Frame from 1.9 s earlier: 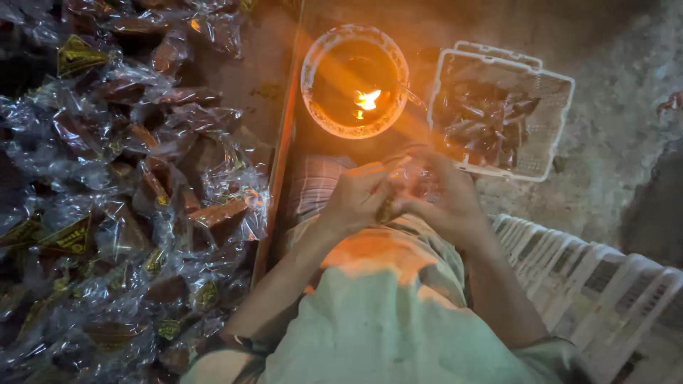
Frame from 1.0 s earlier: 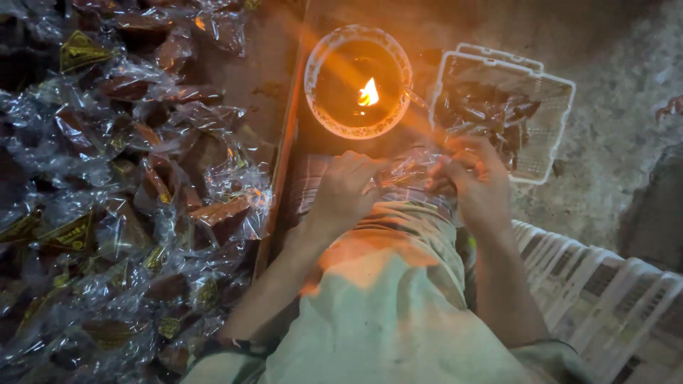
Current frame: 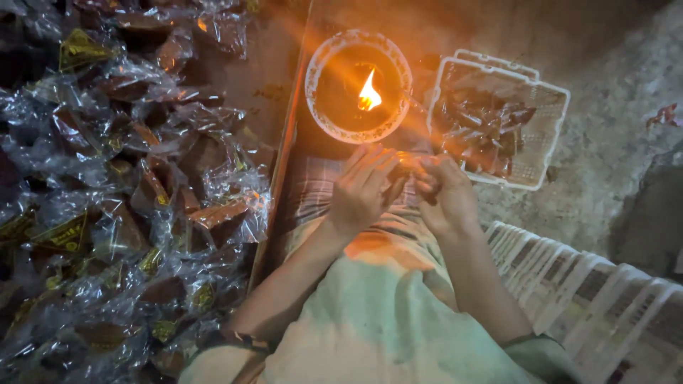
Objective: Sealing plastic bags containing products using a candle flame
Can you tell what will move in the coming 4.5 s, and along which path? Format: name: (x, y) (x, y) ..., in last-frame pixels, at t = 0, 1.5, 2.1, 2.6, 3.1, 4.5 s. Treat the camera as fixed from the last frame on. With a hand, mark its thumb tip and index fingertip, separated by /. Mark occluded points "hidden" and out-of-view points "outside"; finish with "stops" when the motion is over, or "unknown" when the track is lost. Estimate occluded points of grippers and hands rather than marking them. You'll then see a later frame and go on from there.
clear bag with brown triangular product: (408, 171) (374, 136) (378, 174) (383, 219) hidden hidden
clear bag with brown triangular product: hidden hidden hidden hidden (207, 221) (395, 233)
left hand: (406, 176)/(399, 157) (385, 136)/(381, 149) (391, 196)/(375, 154) (375, 238)/(382, 184) (220, 238)/(200, 219) (382, 240)/(386, 214)
right hand: (423, 161)/(441, 175) (436, 171)/(446, 182) (390, 170)/(399, 179) (387, 191)/(388, 190) (498, 193)/(503, 191) (439, 167)/(432, 165)

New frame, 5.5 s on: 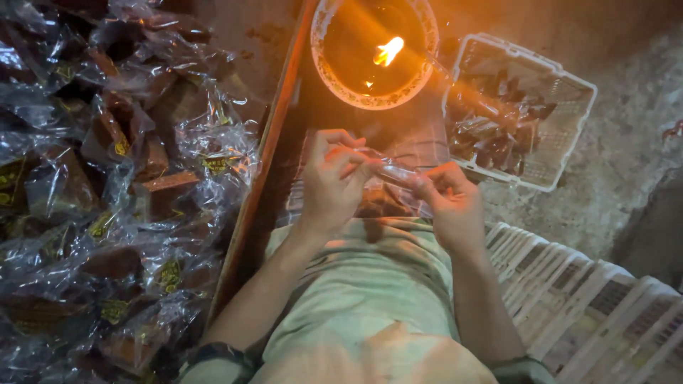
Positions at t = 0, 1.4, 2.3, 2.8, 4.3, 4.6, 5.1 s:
clear bag with brown triangular product: (388, 183) (373, 101) (425, 178) hidden hidden hidden hidden
clear bag with brown triangular product: hidden hidden hidden hidden (421, 212) (404, 184) (412, 170)
left hand: (385, 162)/(373, 165) (397, 106)/(382, 111) (423, 198)/(438, 145) (245, 84)/(244, 56) (418, 218)/(412, 207) (392, 174)/(394, 174) (403, 170)/(400, 158)
right hand: (409, 180)/(416, 182) (459, 187)/(466, 201) (416, 188)/(432, 164) (525, 159)/(539, 153) (482, 148)/(477, 151) (428, 187)/(449, 186) (432, 174)/(431, 167)

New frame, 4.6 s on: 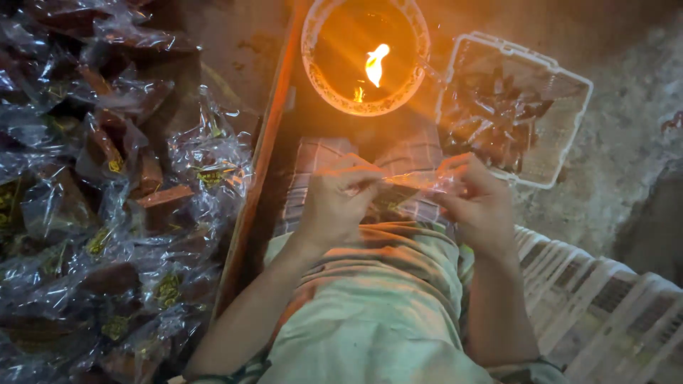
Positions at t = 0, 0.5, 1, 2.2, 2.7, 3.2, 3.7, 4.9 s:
clear bag with brown triangular product: (399, 192) (407, 178) (402, 177) (372, 114) (385, 122) (411, 173) (437, 204) hidden
left hand: (387, 183)/(389, 182) (397, 178)/(394, 166) (386, 155)/(390, 143) (378, 94)/(380, 108) (400, 123)/(392, 129) (433, 200)/(427, 150) (424, 229)/(456, 177) (366, 148)/(373, 141)
right hand: (424, 195)/(444, 193) (427, 181)/(426, 174) (432, 177)/(441, 187) (453, 187)/(464, 204) (439, 185)/(448, 195) (432, 177)/(439, 186) (432, 182)/(441, 183) (341, 228)/(353, 177)

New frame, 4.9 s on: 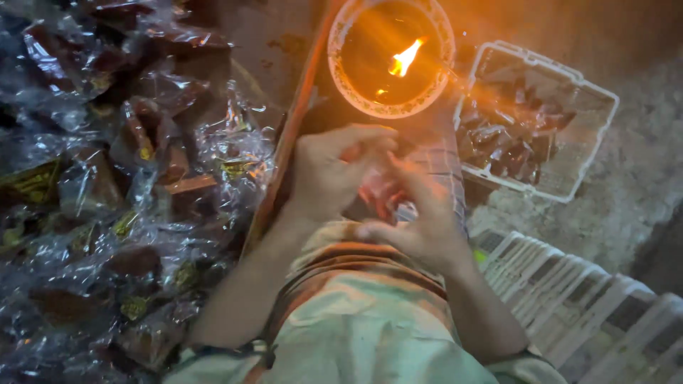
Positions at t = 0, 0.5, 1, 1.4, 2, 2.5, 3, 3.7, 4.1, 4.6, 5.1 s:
clear bag with brown triangular product: (381, 187) (396, 197) (427, 202) (426, 190) (419, 190) (417, 174) (425, 179) (384, 117) (385, 120) (416, 177) (436, 193)
left hand: (387, 146)/(394, 139) (400, 183)/(394, 148) (418, 200)/(412, 195) (411, 188)/(408, 188) (416, 178)/(421, 177) (406, 163)/(401, 167) (417, 180)/(428, 153) (386, 100)/(383, 121) (393, 102)/(390, 116) (430, 191)/(425, 192) (418, 207)/(453, 157)
right hand: (356, 224)/(372, 173) (457, 170)/(440, 187) (472, 163)/(503, 150) (466, 179)/(488, 168) (429, 195)/(439, 173) (444, 178)/(460, 158) (445, 167)/(458, 172) (494, 197)/(504, 196) (490, 194)/(500, 190) (432, 169)/(435, 167) (445, 170)/(443, 163)

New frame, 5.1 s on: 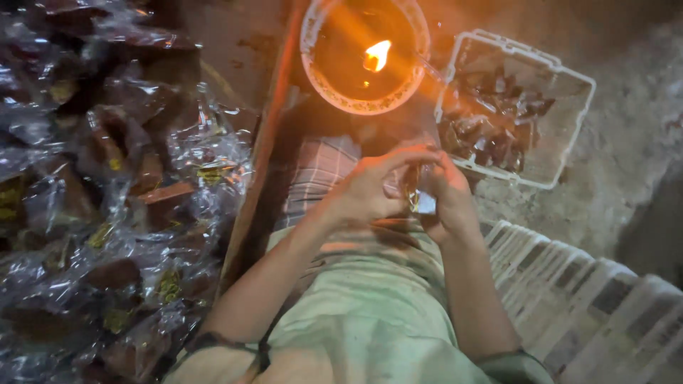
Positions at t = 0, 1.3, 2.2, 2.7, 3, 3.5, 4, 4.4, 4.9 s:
clear bag with brown triangular product: (147, 42) (381, 190) (407, 185) (393, 171) (413, 180) (373, 112) (373, 106) (375, 108) (408, 167)
left hand: (402, 204)/(434, 152) (386, 173)/(381, 182) (392, 184)/(390, 182) (385, 156)/(373, 160) (417, 183)/(429, 157) (386, 114)/(382, 117) (380, 106)/(380, 117) (390, 119)/(379, 137) (420, 195)/(419, 149)
right hand: (428, 165)/(426, 158) (382, 192)/(392, 159) (449, 162)/(469, 152) (419, 176)/(427, 179) (428, 172)/(433, 180) (510, 180)/(519, 199) (474, 182)/(482, 200) (450, 180)/(460, 193) (422, 164)/(430, 171)

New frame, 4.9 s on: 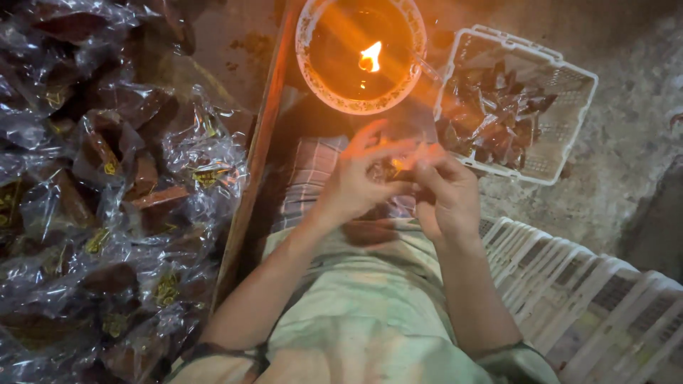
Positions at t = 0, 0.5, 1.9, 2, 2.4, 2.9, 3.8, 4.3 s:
clear bag with brown triangular product: (399, 164) (417, 196) hidden hidden hidden hidden hidden hidden
clear bag with brown triangular product: (169, 23) (169, 23) (403, 210) (401, 197) (400, 185) (396, 171) (364, 102) (364, 100)
left hand: (414, 193)/(412, 146) (403, 209)/(438, 155) (393, 198)/(396, 187) (390, 184)/(394, 174) (388, 184)/(390, 161) (380, 157)/(376, 167) (370, 101)/(369, 130) (375, 106)/(364, 122)
right hand: (415, 161)/(424, 167) (427, 167)/(420, 173) (435, 157)/(434, 161) (452, 157)/(452, 152) (435, 167)/(458, 153) (417, 173)/(425, 172) (462, 169)/(474, 180) (450, 178)/(457, 190)

